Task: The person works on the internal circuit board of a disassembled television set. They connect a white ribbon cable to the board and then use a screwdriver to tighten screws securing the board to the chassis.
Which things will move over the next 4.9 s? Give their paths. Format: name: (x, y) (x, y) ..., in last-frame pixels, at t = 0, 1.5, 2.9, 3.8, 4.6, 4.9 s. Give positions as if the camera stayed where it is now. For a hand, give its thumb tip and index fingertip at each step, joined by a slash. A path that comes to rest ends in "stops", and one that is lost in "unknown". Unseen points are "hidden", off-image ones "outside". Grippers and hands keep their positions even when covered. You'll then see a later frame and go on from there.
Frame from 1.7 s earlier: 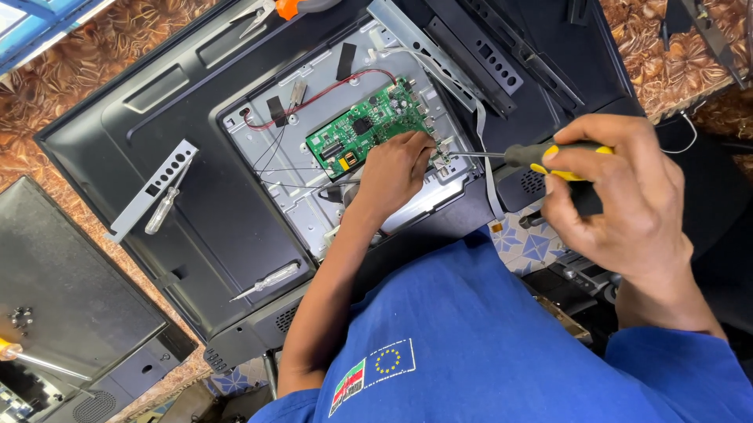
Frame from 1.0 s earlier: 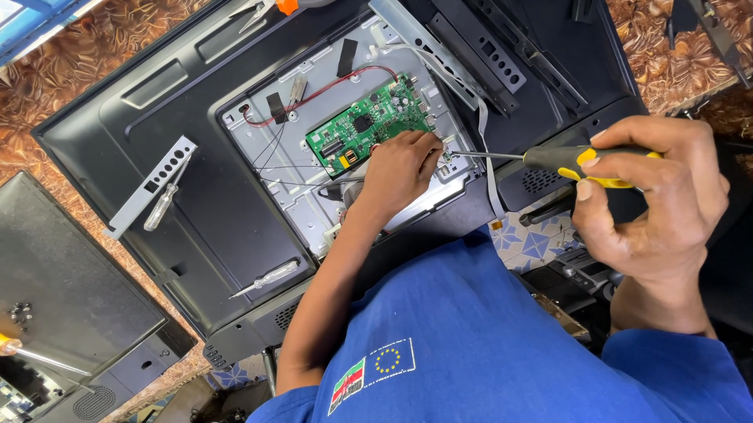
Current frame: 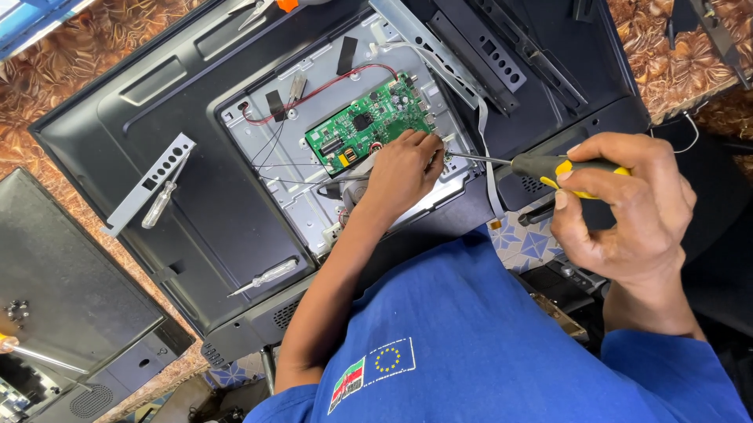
black and yellow screwdriver: (535, 166) (602, 153) (552, 177) (532, 174) (522, 162) (523, 161)
left hand: (440, 151)/(436, 156) (447, 146)/(440, 115) (426, 152)/(427, 157) (428, 152)/(425, 159) (428, 153)/(443, 158) (435, 152)/(435, 160)
right hand: (567, 179)/(572, 173) (677, 164)/(706, 152) (586, 192)/(616, 184) (553, 194)/(566, 185) (563, 165)/(536, 161) (563, 163)/(539, 159)

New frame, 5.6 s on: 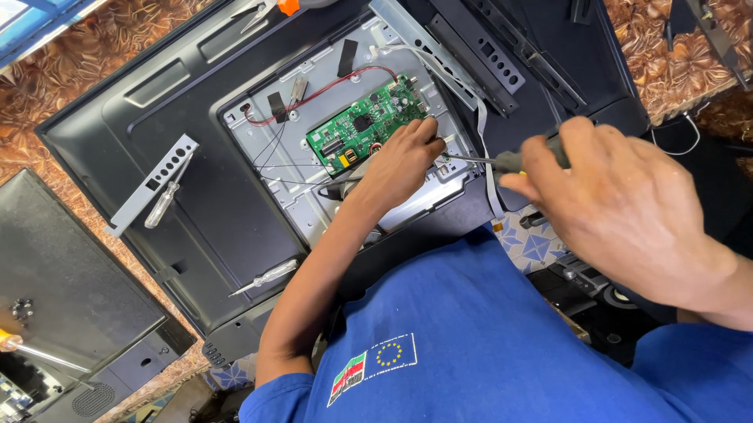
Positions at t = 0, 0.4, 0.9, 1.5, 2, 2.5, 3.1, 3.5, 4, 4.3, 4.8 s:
black and yellow screwdriver: (512, 162) (496, 165) (512, 174) (503, 170) (490, 172) (483, 186) (497, 169) (500, 166) (503, 167) (493, 164) (503, 163)
left hand: (419, 152)/(429, 159) (422, 152)/(427, 161) (426, 150)/(427, 160) (431, 148)/(423, 161) (436, 146)/(424, 160) (424, 150)/(425, 162) stops
right hand: (499, 177)/(561, 171) (486, 178)/(521, 138) (501, 208)/(481, 158) (544, 173)/(487, 151) (471, 197)/(517, 145) (548, 215)/(456, 188) (520, 191)/(516, 165) (513, 170)/(526, 142) (493, 189)/(530, 145) (500, 174)/(515, 140) (483, 184)/(559, 160)

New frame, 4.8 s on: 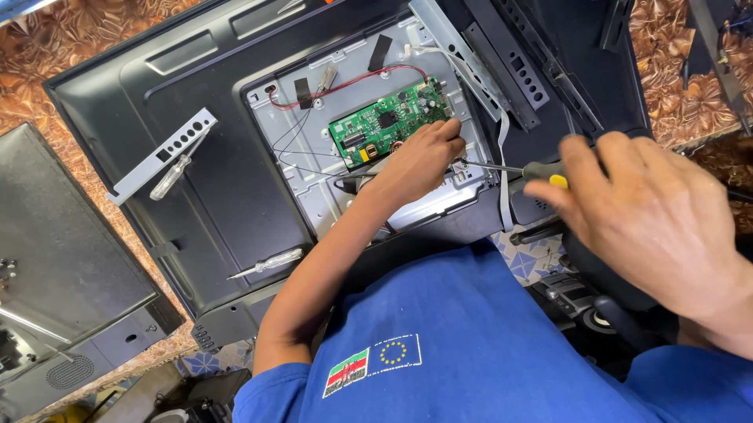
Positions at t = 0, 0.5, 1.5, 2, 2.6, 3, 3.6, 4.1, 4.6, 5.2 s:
black and yellow screwdriver: (539, 173) (553, 166) (546, 169) (535, 175) (548, 189) (572, 149) (468, 98) (459, 96) (459, 89) (459, 89)
left hand: (442, 153)/(446, 163) (438, 156)/(445, 164) (436, 143)/(449, 142) (426, 133)/(435, 135) (408, 161)/(405, 168) (371, 192)/(369, 189) (387, 206)/(388, 206) (389, 212)/(388, 207) (350, 206)/(358, 196) (351, 198)/(339, 174)
right hand: (517, 191)/(596, 175) (590, 191)/(531, 156) (549, 173)/(581, 166) (541, 177)/(583, 187) (535, 196)/(568, 169) (616, 160)/(635, 164) (479, 120)/(493, 112) (487, 92)/(495, 92) (516, 88)/(526, 86) (528, 91)/(527, 91)

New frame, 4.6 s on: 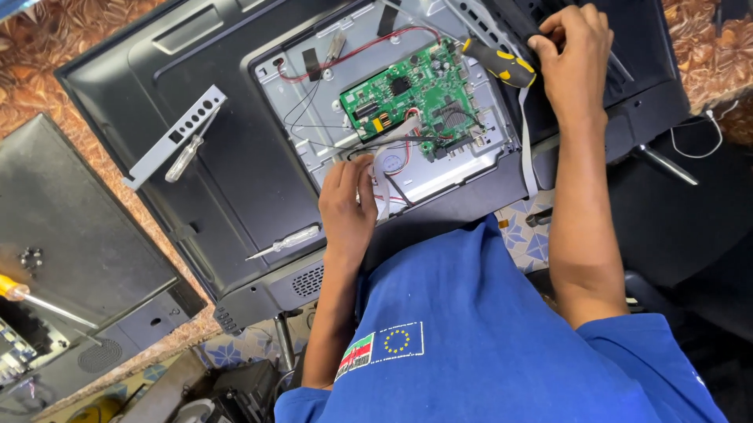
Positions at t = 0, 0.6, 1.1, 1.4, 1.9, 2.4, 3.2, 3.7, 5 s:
left hand: (364, 169)/(372, 160) (364, 163)/(352, 139) (358, 157)/(358, 156) (355, 155)/(355, 155) (363, 155)/(351, 144) (362, 154)/(359, 148) (346, 156)/(361, 144) (351, 157)/(351, 151) (354, 188)/(365, 151)

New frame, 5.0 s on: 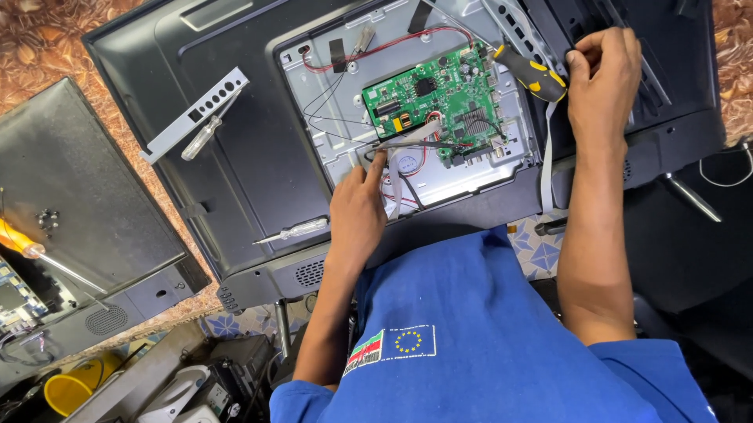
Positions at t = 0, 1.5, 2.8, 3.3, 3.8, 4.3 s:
dark plastic strip with port cutouts: (569, 22) (479, 157) (434, 183) (424, 180) (422, 182) (435, 177)
left hand: (367, 188)/(382, 152) (414, 190)/(428, 199) (381, 204)/(383, 193) (371, 203)/(379, 188) (366, 199)/(367, 193) (369, 203)/(370, 191)
right hand: (573, 56)/(582, 52) (536, 145)/(569, 115) (487, 166)/(479, 164) (477, 163)/(477, 169) (473, 164)/(470, 169) (500, 157)/(501, 152)

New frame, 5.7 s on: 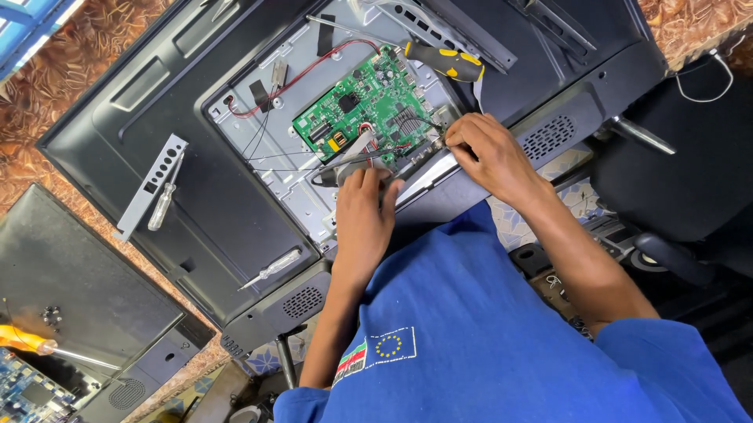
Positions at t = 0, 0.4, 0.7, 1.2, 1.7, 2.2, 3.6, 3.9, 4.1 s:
black and yellow screwdriver: (414, 51) (414, 51) (414, 51) (414, 51) (414, 51) (414, 51) (443, 166) stops
dark plastic strip with port cutouts: (419, 167) (420, 165) (426, 165) (425, 165) (423, 169) (421, 172) (406, 180) stops
left hand: (400, 185)/(389, 181) (399, 176)/(390, 170) (406, 172)/(395, 166) (406, 172)/(396, 167) (426, 197)/(404, 184) (404, 194)/(396, 190) (394, 208)/(389, 183) stops
right hand: (451, 144)/(451, 147) (451, 145)/(451, 147) (453, 145)/(450, 146) (452, 146)/(456, 154) (452, 146)/(458, 154) (454, 142)/(448, 146) (475, 183)/(488, 148) (473, 186)/(481, 151) (471, 192)/(478, 156)

